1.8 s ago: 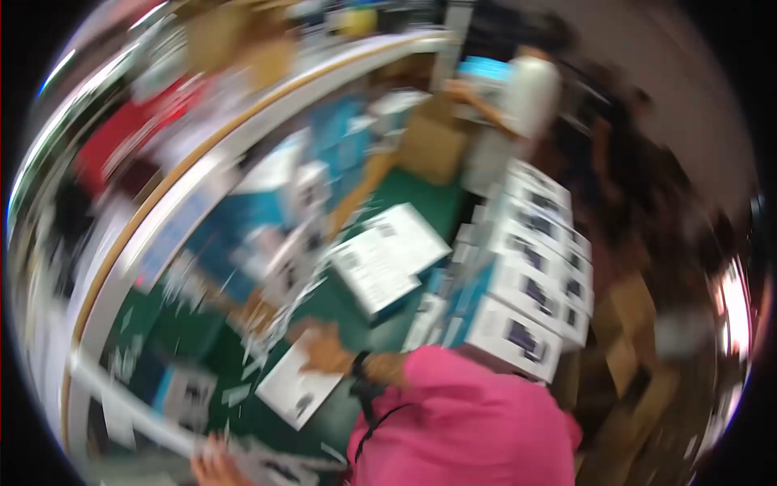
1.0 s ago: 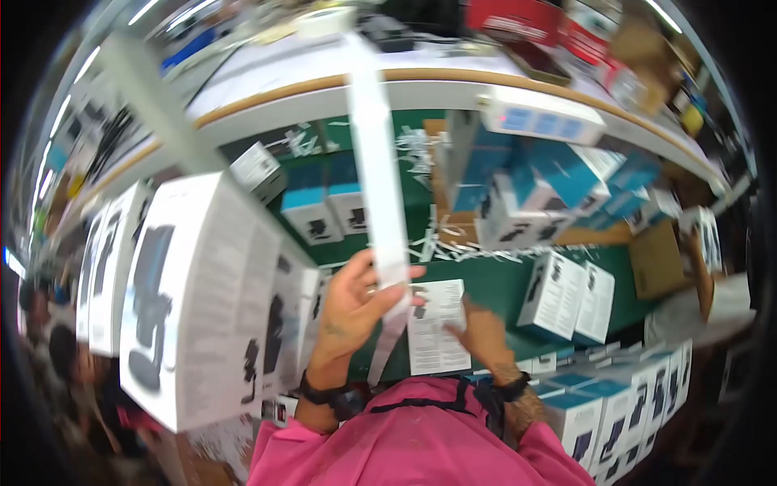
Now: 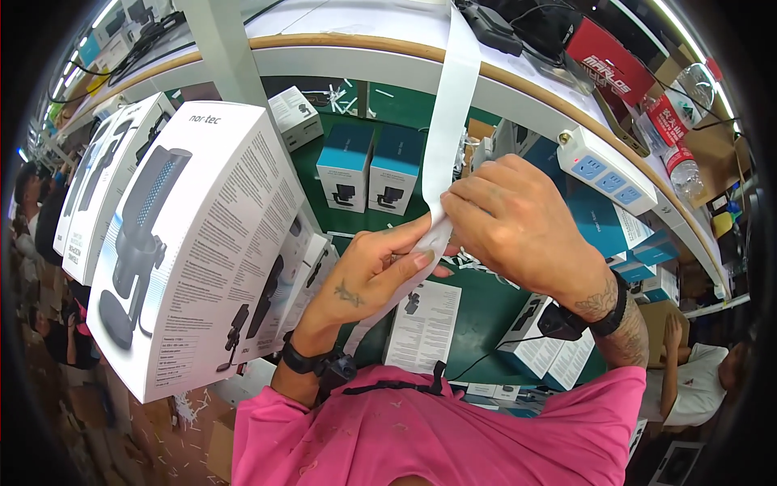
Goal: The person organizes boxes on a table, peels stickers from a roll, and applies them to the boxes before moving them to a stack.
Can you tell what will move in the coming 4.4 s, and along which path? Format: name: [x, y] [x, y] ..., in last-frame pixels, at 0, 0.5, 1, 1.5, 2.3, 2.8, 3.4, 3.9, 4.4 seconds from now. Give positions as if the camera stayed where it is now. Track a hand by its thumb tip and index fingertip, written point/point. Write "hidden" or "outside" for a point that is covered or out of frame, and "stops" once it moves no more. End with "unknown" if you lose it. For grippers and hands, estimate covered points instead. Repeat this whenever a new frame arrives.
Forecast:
white sticker strip with roll: [439, 170] [444, 180] [420, 203] [422, 205] [387, 203] [465, 181] [434, 194] [434, 223] [442, 182]
white and teal microphone box: [422, 326] [422, 326] [422, 326] [414, 325] [489, 324] [497, 329] stops
white and teal microphone box: [396, 170] [396, 170] [396, 170] [396, 170] [396, 170] [429, 235] [455, 289] [411, 350] [411, 350]
left hand: [427, 253]/[442, 213] [429, 254]/[447, 220] [397, 272]/[403, 240] [391, 277]/[397, 248] [374, 296]/[379, 272] [420, 283]/[425, 265] [405, 304]/[418, 279] [416, 310]/[424, 268] [428, 252]/[437, 211]
right hand: [466, 236]/[459, 206] [478, 231]/[460, 211] [447, 279]/[445, 272] [434, 299]/[437, 283] [463, 331]/[493, 294] [428, 164]/[442, 143] [483, 253]/[476, 224] [482, 244]/[483, 222] [464, 232]/[476, 178]

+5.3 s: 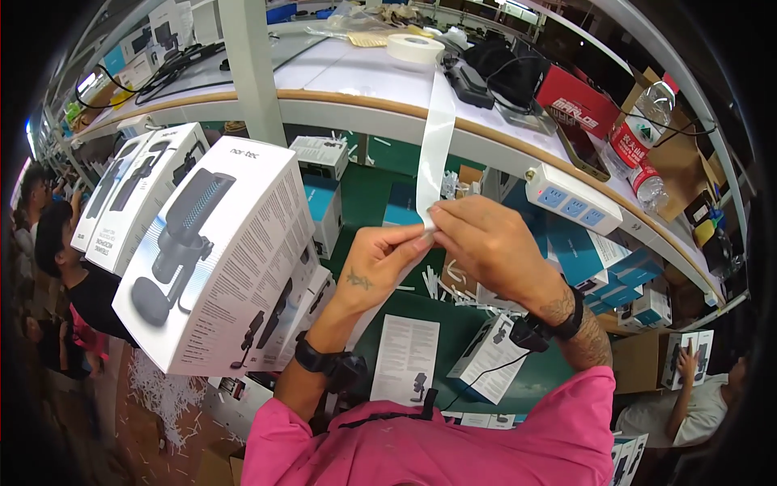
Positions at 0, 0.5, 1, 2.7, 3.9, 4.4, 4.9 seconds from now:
white sticker strip with roll: [431, 176] [436, 176] [442, 181] [399, 245] [375, 257] [394, 230] [418, 176]
left hand: [424, 241]/[433, 226] [427, 243]/[437, 226] [421, 242]/[434, 216] [384, 292]/[380, 268] [361, 302]/[361, 288] [378, 291]/[383, 266] [403, 225]/[414, 211]
right hand: [443, 237]/[439, 213] [453, 239]/[444, 216] [458, 232]/[454, 210] [424, 326]/[420, 313] [422, 361]/[437, 326] [377, 345]/[392, 302] [438, 250]/[448, 227]

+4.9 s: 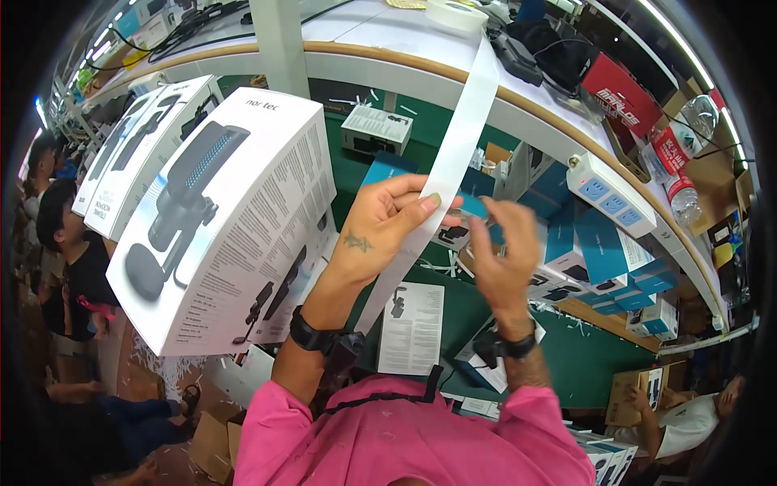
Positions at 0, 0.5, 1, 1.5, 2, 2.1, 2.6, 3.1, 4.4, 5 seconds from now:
white sticker strip with roll: [456, 146] [486, 119] [480, 97] [430, 177] [425, 190] [425, 190] [400, 207] [392, 201] [405, 213] [448, 190]
white and teal microphone box: [410, 328] [410, 328] [410, 328] [410, 328] [405, 332] [403, 331] [413, 327] [503, 340] [573, 358] [573, 358]
white and teal microphone box: [464, 221] [464, 221] [464, 221] [464, 221] [464, 221] [464, 221] [464, 221] [464, 221] [414, 330] [423, 328]
left hand: [436, 198]/[447, 184] [475, 191]/[486, 177] [477, 177]/[484, 168] [413, 229]/[414, 193] [401, 244]/[399, 210] [401, 244]/[397, 212] [392, 247]/[384, 217] [375, 259]/[371, 228] [412, 287]/[408, 268] [422, 267]/[426, 233]
right hand: [466, 229]/[480, 205] [504, 175]/[500, 159] [522, 134]/[506, 118] [432, 281]/[432, 279] [427, 291]/[423, 281] [424, 297]/[422, 285] [379, 334]/[403, 288] [478, 352]/[504, 312] [426, 299]/[410, 258] [401, 308]/[410, 269]

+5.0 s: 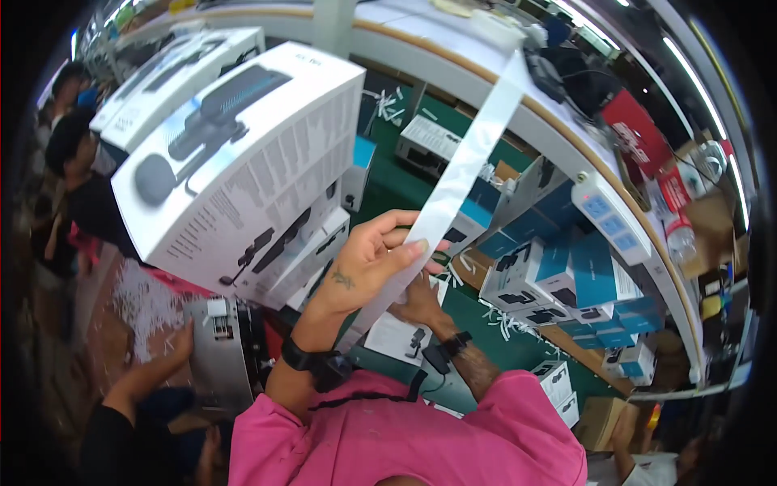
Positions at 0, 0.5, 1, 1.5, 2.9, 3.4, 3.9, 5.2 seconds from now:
white sticker strip with roll: [459, 180] [497, 163] [479, 165] [444, 215] [468, 243] [447, 256] [419, 239] [369, 225]
left hand: [420, 250]/[429, 219] [470, 221]/[481, 192] [434, 279]/[449, 263] [341, 370]/[354, 367] [429, 314]/[455, 301] [420, 326]/[448, 315] [423, 305]/[437, 292] [341, 304]/[350, 298]
right hand: [386, 298]/[402, 262] [517, 198]/[539, 151] [482, 23]/[501, 19] [477, 9]/[493, 9] [482, 267]/[468, 263] [462, 266]/[434, 284] [452, 308]/[456, 277] [418, 295]/[426, 279]

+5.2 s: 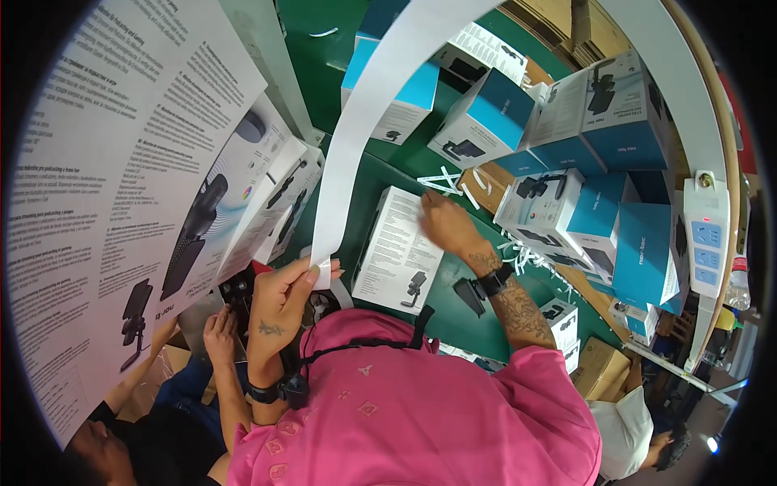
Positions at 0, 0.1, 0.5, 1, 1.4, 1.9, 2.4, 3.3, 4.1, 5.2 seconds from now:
white sticker strip with roll: [346, 152] [346, 142] [344, 140] [362, 168] [405, 185] [384, 190] [416, 179] [353, 164] [388, 158] [306, 130]
white and teal microphone box: [399, 250] [399, 250] [398, 250] [429, 252] [392, 290] [392, 290] [392, 290] [392, 290] [387, 285] [520, 323]
left hand: [312, 271]/[326, 257] [314, 271]/[326, 257] [315, 272]/[330, 257] [335, 305]/[345, 257] [368, 302]/[391, 281] [397, 301]/[410, 284] [391, 277]/[401, 267] [328, 259]/[341, 238] [337, 264]/[347, 250] [310, 264]/[316, 227]
right hand: [419, 224]/[429, 203] [406, 239]/[428, 197] [396, 240]/[428, 197] [435, 261]/[473, 236] [444, 279]/[464, 248] [432, 295]/[422, 272] [433, 285]/[431, 270] [440, 216]/[436, 202] [389, 245]/[399, 211] [456, 215]/[483, 162]

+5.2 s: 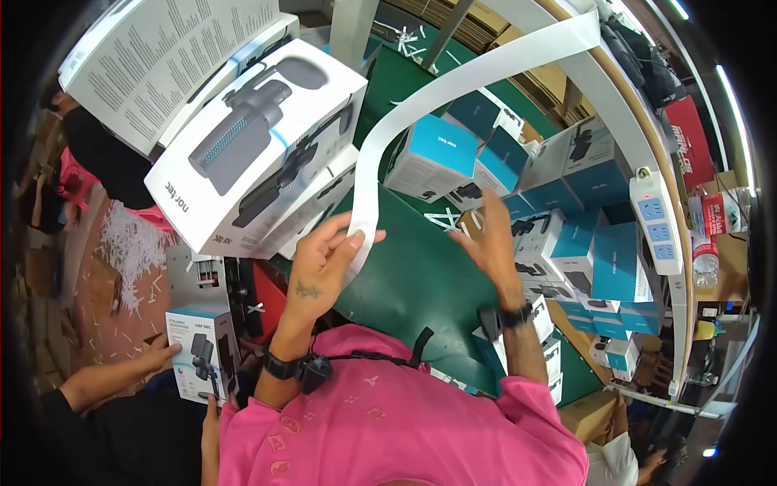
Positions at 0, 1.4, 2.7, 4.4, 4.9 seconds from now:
white sticker strip with roll: [379, 136] [448, 171] [469, 196] [437, 173] [391, 177]
white and teal microphone box: [492, 170] [412, 306] [380, 321] [413, 307] [434, 263]
left hand: [360, 236]/[365, 212] [407, 273]/[418, 251] [420, 296]/[421, 289] [404, 246]/[414, 231] [365, 238]/[375, 221]
right hand: [460, 239]/[486, 195] [414, 261]/[420, 232] [461, 271]/[445, 257] [410, 267]/[425, 245] [418, 253]/[453, 230]

